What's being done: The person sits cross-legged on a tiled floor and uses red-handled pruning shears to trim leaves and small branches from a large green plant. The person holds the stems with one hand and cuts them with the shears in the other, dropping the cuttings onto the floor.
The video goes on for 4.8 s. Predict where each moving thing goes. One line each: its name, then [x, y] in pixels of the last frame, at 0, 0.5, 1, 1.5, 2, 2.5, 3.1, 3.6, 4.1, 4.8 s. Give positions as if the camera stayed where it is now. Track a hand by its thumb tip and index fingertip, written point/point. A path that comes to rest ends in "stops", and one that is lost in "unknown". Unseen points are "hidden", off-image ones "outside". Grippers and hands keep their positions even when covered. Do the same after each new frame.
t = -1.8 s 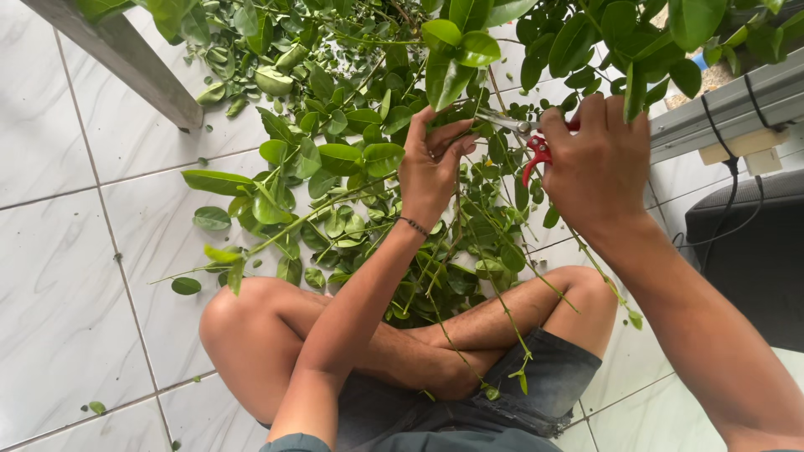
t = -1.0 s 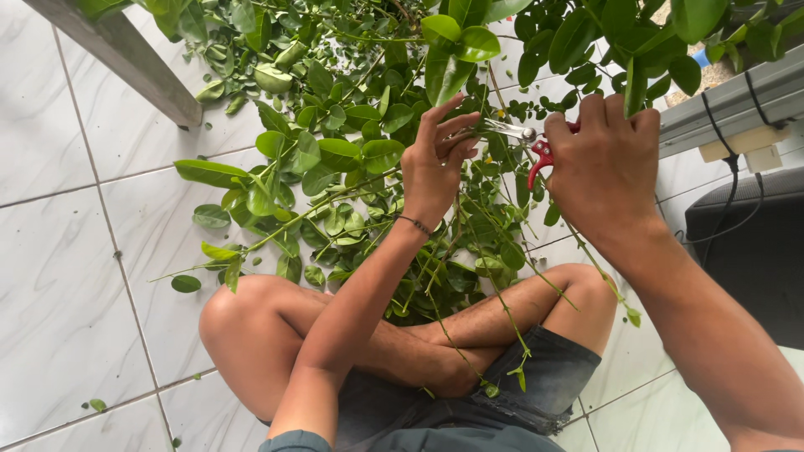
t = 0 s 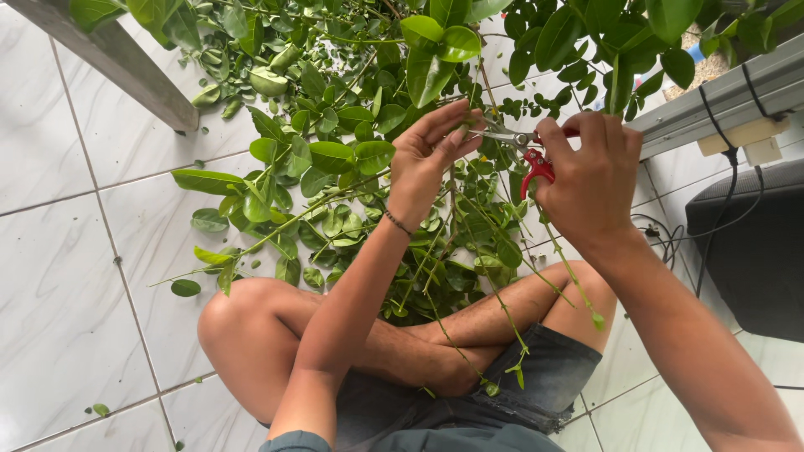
red-handled pruning shears: [531, 149] [523, 143] [534, 143] [526, 152] [526, 152] [604, 162] [516, 116] [518, 102] [519, 96] [491, 88]
left hand: [465, 132]/[464, 101] [463, 131]/[465, 97] [462, 130]/[452, 86] [467, 135]/[454, 88] [470, 138]/[460, 93] [489, 144]/[473, 135] [493, 162]/[479, 174] [488, 160]/[481, 165] [489, 157]/[479, 166] [491, 162]/[460, 179]
right hand: [543, 159]/[548, 131] [531, 157]/[537, 129] [538, 161]/[545, 133] [535, 167]/[527, 138] [536, 166]/[529, 143] [607, 175]/[609, 143] [556, 109]/[529, 87] [553, 115]/[535, 72] [562, 99]/[533, 58] [506, 76]/[507, 80]

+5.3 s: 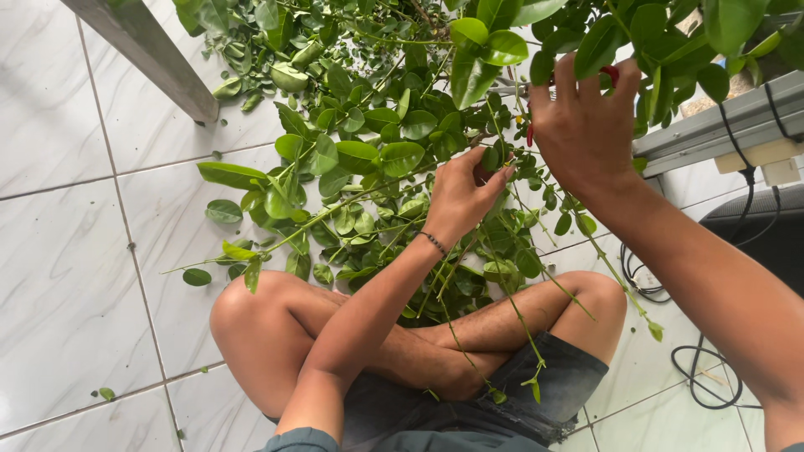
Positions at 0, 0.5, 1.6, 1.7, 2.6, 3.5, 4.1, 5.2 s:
red-handled pruning shears: [530, 98] [539, 117] [527, 103] [525, 98] [529, 113] [547, 146] [550, 163] [573, 175]
left hand: [510, 170]/[479, 185] [513, 166]/[484, 185] [508, 166]/[486, 182] [508, 168]/[479, 185] [495, 171]/[478, 180] [494, 180]/[475, 143] [478, 156]/[482, 153] [509, 184]/[511, 179]
right hand: [562, 82]/[551, 90] [564, 139]/[566, 106] [563, 112]/[535, 71] [567, 95]/[546, 93] [577, 114]/[560, 113] [592, 142]/[566, 116] [568, 186]/[565, 154] [617, 196]/[599, 163]

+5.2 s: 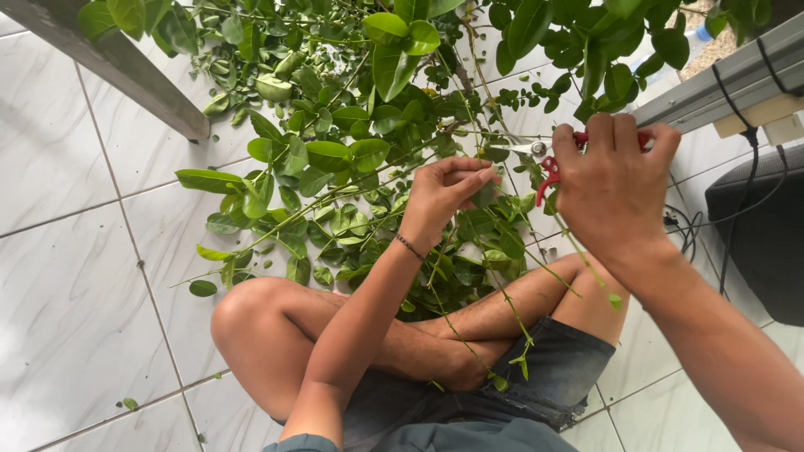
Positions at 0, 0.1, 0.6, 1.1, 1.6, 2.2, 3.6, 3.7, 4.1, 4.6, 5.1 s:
red-handled pruning shears: [546, 157] [542, 166] [528, 159] [567, 247] [524, 202] [621, 240] [517, 196] [517, 195] [519, 195] [548, 195] [544, 166]
left hand: [485, 172]/[489, 167] [489, 174]/[488, 172] [491, 182]/[486, 169] [469, 177]/[476, 144] [468, 183]/[478, 146] [431, 174]/[442, 160] [506, 189]/[484, 158] [504, 191]/[483, 158] [502, 190]/[484, 158] [506, 172]/[481, 144] [487, 156]/[490, 148]
right hand: [592, 174]/[570, 142] [587, 163]/[563, 145] [572, 157]/[558, 150] [558, 256]/[562, 233] [530, 214]/[521, 192] [604, 241]/[618, 221] [516, 206]/[522, 186] [517, 206]/[523, 187] [520, 202]/[525, 185] [539, 203]/[541, 186] [546, 183]/[534, 173]

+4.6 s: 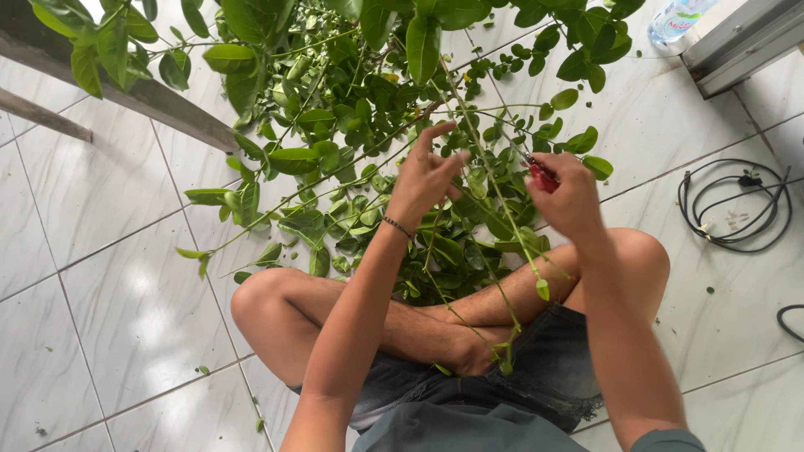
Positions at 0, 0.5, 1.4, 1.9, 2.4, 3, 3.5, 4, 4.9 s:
red-handled pruning shears: [539, 171] [517, 143] [513, 163] [517, 150] [509, 146] [523, 148] [499, 155] [504, 133] [499, 155]
left hand: [467, 156]/[447, 129] [456, 140]/[459, 130] [453, 154]/[454, 146] [454, 160]/[457, 154] stops
right hand: [529, 181]/[531, 162] [517, 161]/[510, 150] [514, 166]/[521, 143] [516, 159]/[529, 132] [533, 127]/[521, 118] [529, 164]/[539, 141] [504, 164]/[511, 147] [528, 147]/[514, 112] [500, 168]/[506, 147]

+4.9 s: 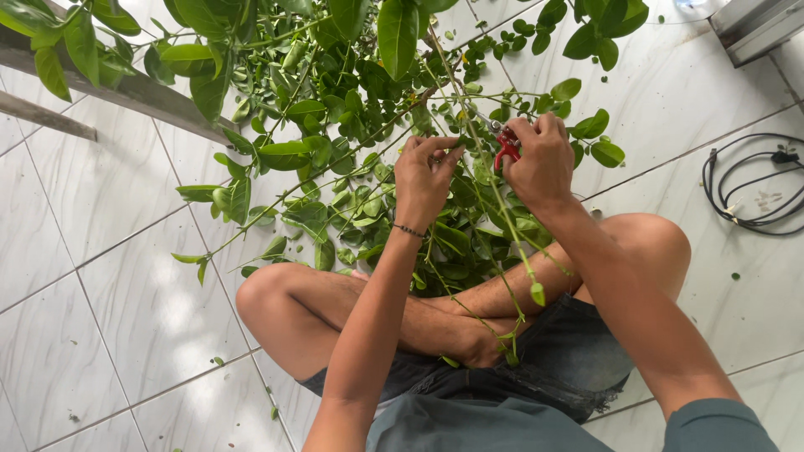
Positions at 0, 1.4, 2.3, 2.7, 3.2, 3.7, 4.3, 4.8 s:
red-handled pruning shears: [505, 139] [482, 176] [494, 165] [501, 166] [503, 164] [566, 187] [485, 174] [494, 180]
left hand: [458, 150]/[455, 143] [459, 141]/[456, 132] [464, 142]/[458, 134] [456, 144]/[453, 134] [455, 145]/[452, 137] [472, 270]/[474, 280] [498, 236]/[493, 223] [494, 243]/[492, 230]
right hand: [506, 153]/[512, 132] [462, 172]/[487, 155] [483, 174]/[485, 156] [494, 178]/[491, 165] [491, 172]/[492, 162] [556, 190]/[569, 170] [484, 164]/[483, 154] [484, 178]/[496, 176]

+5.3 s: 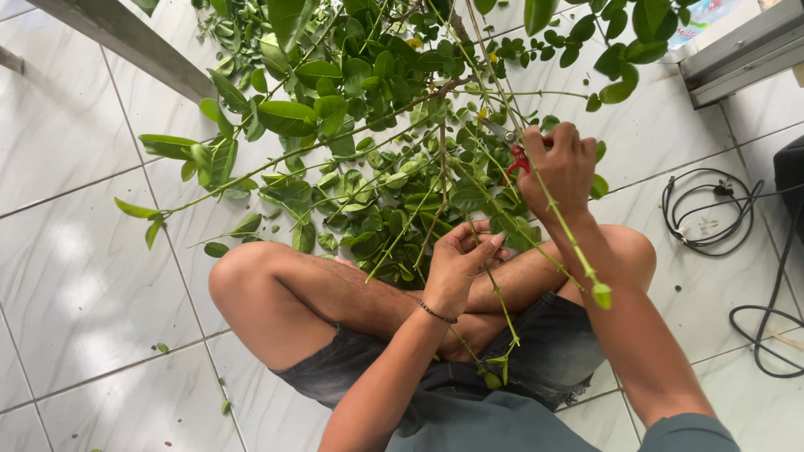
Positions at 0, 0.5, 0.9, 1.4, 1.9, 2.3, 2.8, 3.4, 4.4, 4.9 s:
red-handled pruning shears: [516, 151] [524, 143] [515, 139] [510, 159] [518, 151] [525, 143] [511, 170] [516, 179] [543, 196] [537, 192]
right hand: [528, 158]/[535, 135] [551, 149]/[543, 125] [539, 131]/[533, 117] [553, 99]/[546, 114] [508, 132]/[521, 122] [557, 120]/[547, 116] [532, 146]/[530, 134] [535, 168]/[523, 144] [557, 161]/[554, 164] [553, 166]/[561, 184]

